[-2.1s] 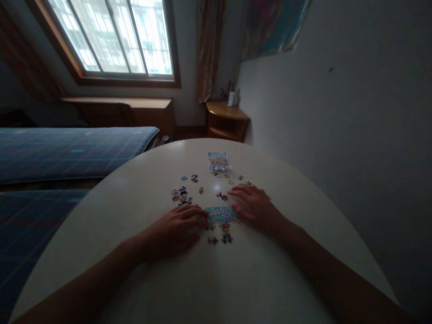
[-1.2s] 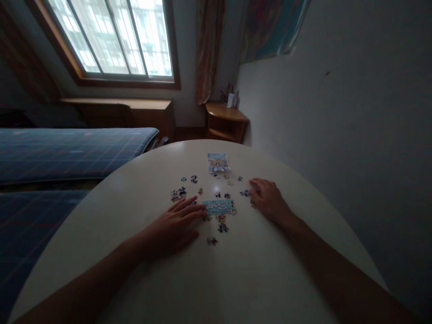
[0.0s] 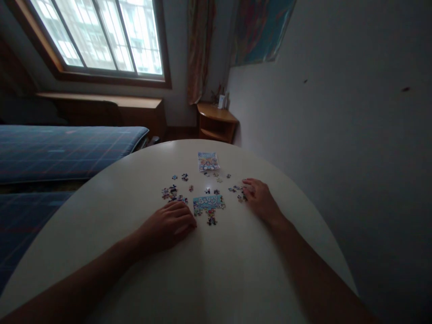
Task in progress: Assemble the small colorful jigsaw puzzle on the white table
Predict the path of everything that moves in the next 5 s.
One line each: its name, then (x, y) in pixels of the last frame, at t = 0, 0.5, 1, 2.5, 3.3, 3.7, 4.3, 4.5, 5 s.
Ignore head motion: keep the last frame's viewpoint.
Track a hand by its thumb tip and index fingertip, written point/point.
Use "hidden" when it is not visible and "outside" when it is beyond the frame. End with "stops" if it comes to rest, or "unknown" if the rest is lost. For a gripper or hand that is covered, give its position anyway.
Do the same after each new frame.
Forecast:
dark blue patterned puzzle piece: hidden (244, 189) (244, 189) (241, 187) (216, 223) (213, 228) stops
left hand: (192, 226)/(193, 229) (191, 224)/(191, 228) (191, 225)/(192, 229) (190, 225)/(191, 229) (192, 245)/(210, 227) (192, 247)/(211, 226) (194, 251)/(213, 228) (197, 256)/(215, 230) (197, 259)/(214, 230)
right hand: (244, 189)/(241, 183) (253, 192)/(252, 192) (254, 196)/(253, 195) (241, 189)/(239, 186) (218, 223)/(215, 223) stops

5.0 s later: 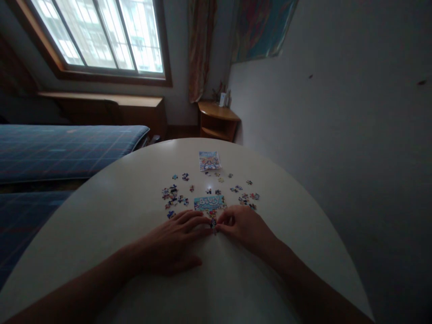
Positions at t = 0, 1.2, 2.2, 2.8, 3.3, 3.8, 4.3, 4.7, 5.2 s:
light blue edge puzzle piece: hidden hidden hidden hidden (212, 253) (212, 253) (213, 251) (215, 239) (215, 238)
left hand: (198, 262)/(216, 232) (204, 252)/(216, 234) (190, 217)/(190, 217) (198, 235)/(199, 238) (201, 249)/(212, 245) (197, 239)/(209, 220) (196, 239)/(209, 223) stops
right hand: (219, 227)/(217, 227) (220, 227)/(220, 228) (219, 228)/(219, 227) (220, 229)/(220, 228) (221, 222)/(219, 221) (217, 230)/(219, 226) (219, 253)/(216, 251) (221, 241)/(217, 239) (221, 240)/(218, 236)

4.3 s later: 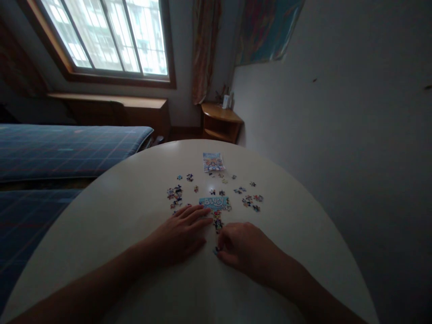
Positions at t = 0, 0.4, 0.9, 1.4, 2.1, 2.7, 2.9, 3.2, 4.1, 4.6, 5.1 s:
light blue edge puzzle piece: (217, 251) (219, 240) (219, 238) (219, 237) (220, 236) (221, 239) stops
orange and white puzzle piece: (244, 201) (244, 201) (244, 201) (244, 201) (244, 201) (244, 201) (245, 204) (236, 213) (227, 215) (225, 216) (223, 217)
left hand: (201, 239)/(213, 223) (201, 239)/(214, 224) (201, 240)/(214, 225) (202, 240)/(216, 227) (205, 250)/(222, 237) (203, 249)/(222, 237) (203, 249)/(221, 236) stops
right hand: (223, 253)/(220, 251) (225, 242)/(221, 239) (225, 241)/(222, 237) (223, 237)/(225, 237) (225, 236)/(225, 236) (248, 206)/(245, 201) (247, 208)/(242, 203) (237, 215)/(240, 213) (229, 217)/(228, 217) (228, 217)/(225, 215) (224, 218)/(221, 220)

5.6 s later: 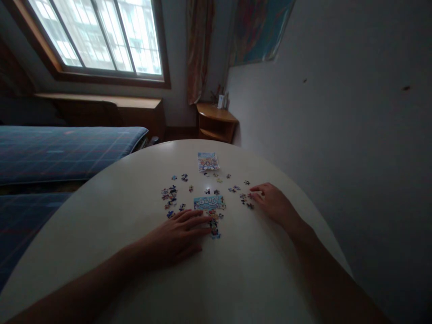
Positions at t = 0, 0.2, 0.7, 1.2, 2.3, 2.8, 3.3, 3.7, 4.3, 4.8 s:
small colorful puzzle piece: (243, 196) (243, 196) (242, 196) (239, 197) (206, 211) (201, 214) (201, 214) (201, 214) (217, 205) (218, 207)
left hand: (198, 246)/(215, 232) (198, 246)/(215, 232) (198, 246)/(214, 232) (198, 245)/(214, 232) (196, 219)/(201, 210) (196, 218)/(201, 213) (196, 219)/(199, 214) (196, 219)/(198, 215) (200, 227)/(203, 223) (201, 249)/(215, 228)
right hand: (252, 194)/(248, 193) (252, 196)/(248, 195) (244, 196)/(245, 195) (240, 198)/(242, 196) (211, 208)/(211, 207) (202, 219)/(201, 212) (201, 221)/(202, 215) (202, 220)/(201, 214) (217, 211)/(211, 207) (222, 209)/(216, 206)

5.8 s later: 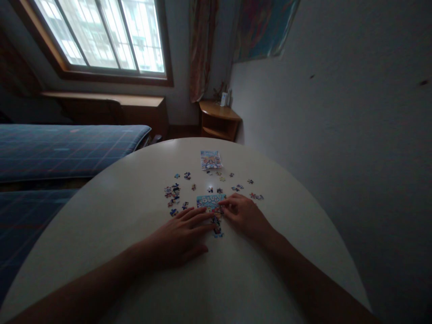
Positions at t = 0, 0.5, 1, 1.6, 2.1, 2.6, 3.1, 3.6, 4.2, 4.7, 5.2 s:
right hand: (222, 208)/(217, 205) (222, 210)/(216, 208) (226, 211)/(220, 205) (219, 216)/(219, 206) (228, 197)/(226, 195) (239, 188)/(231, 187) (240, 188)/(228, 186) (225, 201)/(222, 196) (219, 213)/(217, 207) (226, 213)/(223, 214) (226, 216)/(221, 216)

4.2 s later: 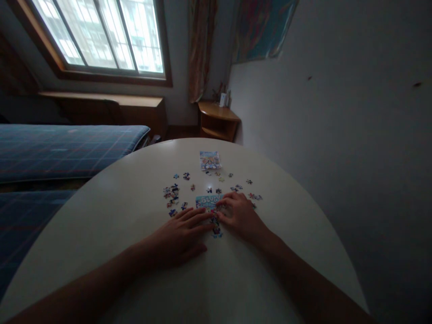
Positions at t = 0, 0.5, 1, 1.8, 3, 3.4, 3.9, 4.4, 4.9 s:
reddish patterned puzzle piece: (252, 195) (252, 195) (252, 195) (252, 195) (247, 197) (208, 214) (205, 214) (206, 214) (209, 221)
left hand: (203, 246)/(218, 227) (203, 246)/(217, 228) (202, 246)/(217, 227) (202, 246)/(217, 227) (199, 226)/(207, 216) (200, 220)/(206, 218) (201, 219)/(206, 215) (202, 222)/(203, 221) (205, 231)/(210, 228)
right hand: (218, 213)/(216, 207) (225, 214)/(222, 214) (225, 216)/(220, 216) (222, 218)/(221, 219) (247, 197)/(248, 196) (209, 216)/(209, 212) (205, 213)/(207, 208) (209, 214)/(207, 211) (217, 225)/(212, 221)

